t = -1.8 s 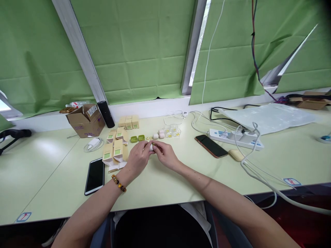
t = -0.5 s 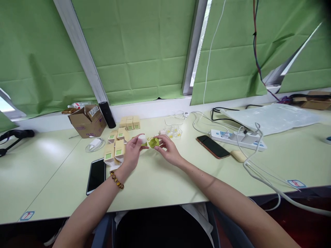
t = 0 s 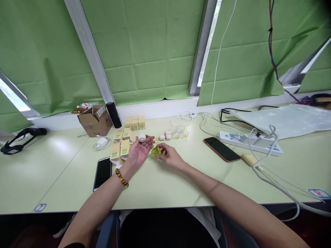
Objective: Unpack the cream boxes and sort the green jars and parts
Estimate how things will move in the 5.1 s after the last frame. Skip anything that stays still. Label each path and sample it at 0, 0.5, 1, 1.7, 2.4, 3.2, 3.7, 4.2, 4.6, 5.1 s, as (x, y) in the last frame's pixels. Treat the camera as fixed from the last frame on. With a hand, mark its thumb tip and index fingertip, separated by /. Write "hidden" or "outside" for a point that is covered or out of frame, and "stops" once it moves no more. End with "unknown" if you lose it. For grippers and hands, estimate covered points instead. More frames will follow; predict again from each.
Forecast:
small white rounded container: (142, 138) (140, 138) (152, 143) (164, 137) (160, 132) stops
green square lid: (155, 152) (153, 158) (157, 160) (157, 160) (157, 160) (157, 160) (157, 160) (156, 153) (160, 144) (160, 146)
left hand: (138, 135)/(147, 136) (138, 136)/(146, 138) (155, 146)/(150, 139) (155, 151)/(156, 143) (156, 153)/(159, 152) (155, 152)/(157, 152) (150, 149)/(154, 149) (146, 143)/(148, 142) (154, 148)/(154, 143) (155, 148)/(156, 146)
right hand: (157, 156)/(156, 148) (158, 163)/(153, 155) (164, 160)/(154, 147) (163, 140)/(162, 134) (162, 132)/(160, 131) (161, 133)/(160, 131) (159, 132)/(156, 129) (155, 157)/(152, 149) (163, 141)/(157, 142) (163, 144)/(158, 142)

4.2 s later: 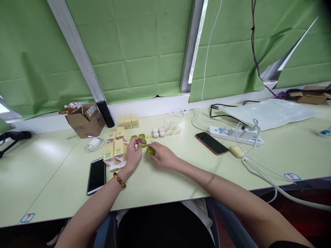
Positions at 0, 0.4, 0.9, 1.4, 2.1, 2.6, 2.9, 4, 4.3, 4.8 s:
green square lid: (150, 151) (153, 142) (153, 144) (153, 145) (153, 141) (152, 144) (153, 146) (146, 140) (139, 136) (137, 136)
small yellow ring part: hidden (149, 144) (149, 145) (148, 146) (148, 140) hidden hidden (157, 144) (159, 139) (149, 139)
left hand: (140, 142)/(142, 140) (148, 146)/(148, 141) (149, 146)/(150, 144) (148, 146)/(149, 147) (148, 146)/(146, 139) (153, 148)/(150, 139) (154, 150)/(153, 141) (147, 144)/(144, 136) (141, 139)/(135, 133) (139, 139)/(133, 132)
right hand: (149, 155)/(146, 147) (156, 139)/(151, 140) (157, 142)/(152, 140) (156, 144)/(151, 141) (151, 147)/(154, 136) (155, 147)/(152, 143) (156, 145)/(153, 145) (162, 144)/(160, 146) (160, 138)/(161, 139) (153, 140)/(150, 141)

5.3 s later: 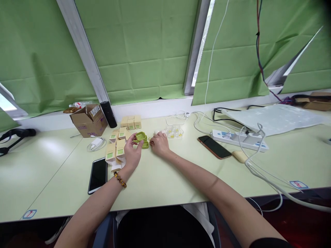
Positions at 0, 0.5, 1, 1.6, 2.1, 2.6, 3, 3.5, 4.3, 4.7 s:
green square lid: (140, 136) (140, 137) (142, 137) (145, 139) (140, 138) (136, 145) stops
left hand: (142, 140)/(136, 133) (142, 139)/(137, 132) (137, 137)/(143, 138) (145, 142)/(143, 140) (138, 141)/(139, 134) (133, 146)/(133, 144) (132, 148)/(134, 148) stops
right hand: (153, 142)/(151, 144) (157, 145)/(155, 146) (157, 156)/(153, 154) (157, 158)/(154, 157) (156, 158)/(154, 157) (156, 159)/(153, 157) (156, 159)/(153, 158) (151, 160)/(146, 153) (147, 160)/(143, 152) (148, 161)/(144, 155)

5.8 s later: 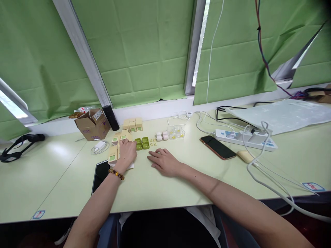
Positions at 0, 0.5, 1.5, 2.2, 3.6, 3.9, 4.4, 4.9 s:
cream product box: (139, 125) (139, 125) (139, 125) (143, 122) (160, 151) (160, 151) (162, 152) (158, 146)
left hand: (133, 148)/(136, 146) (131, 141)/(134, 139) (138, 130)/(138, 123) (141, 124)/(143, 119) (145, 157)/(148, 158) (147, 157)/(150, 156) (148, 156)/(150, 156) (154, 158)/(152, 143)
right hand: (152, 165)/(148, 158) (152, 164)/(148, 158) (153, 165)/(148, 159) (154, 164)/(152, 160) (171, 153)/(170, 154) (165, 162)/(163, 145) (162, 156)/(161, 145) (161, 151)/(162, 142)

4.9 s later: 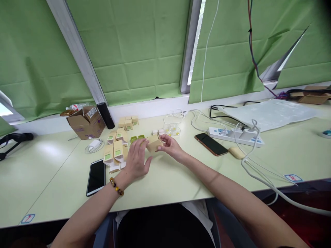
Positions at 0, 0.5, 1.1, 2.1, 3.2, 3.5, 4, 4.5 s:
cream product box: (154, 143) (150, 148) (152, 151) (154, 145) (149, 147) (149, 146) (143, 144) (138, 138)
clear jar with green lid: hidden hidden hidden (148, 146) (149, 146) (152, 145) (157, 143) (159, 150)
left hand: (150, 156)/(149, 141) (147, 153)/(149, 142) (145, 155)/(153, 146) (149, 152)/(149, 142) (145, 152)/(148, 139) (146, 152)/(155, 142) (141, 149)/(149, 138) (137, 145)/(130, 133)
right hand: (158, 148)/(159, 140) (154, 149)/(156, 139) (157, 155)/(153, 139) (165, 141)/(165, 133) (157, 150)/(153, 146) (155, 148)/(155, 148) (161, 138)/(164, 141) (160, 145)/(162, 146)

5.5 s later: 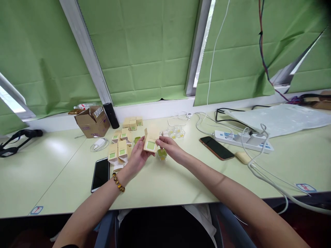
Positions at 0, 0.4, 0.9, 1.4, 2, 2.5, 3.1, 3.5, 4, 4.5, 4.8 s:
left hand: (143, 140)/(149, 138) (148, 147)/(145, 137) (151, 148)/(146, 139) (152, 154)/(146, 140) (151, 149)/(147, 140) (156, 153)/(148, 139) (152, 147)/(151, 144) (152, 147)/(151, 144) (144, 141)/(145, 141) (142, 150)/(139, 149) (144, 155)/(143, 155)
right hand: (156, 140)/(153, 144) (158, 136)/(158, 140) (156, 141)/(157, 140) (158, 139)/(158, 140) (158, 138)/(158, 140) (157, 140)/(155, 139) (156, 142)/(157, 138) (156, 145)/(155, 145) (165, 135)/(160, 140) (164, 137)/(162, 142) (160, 142)/(160, 143)

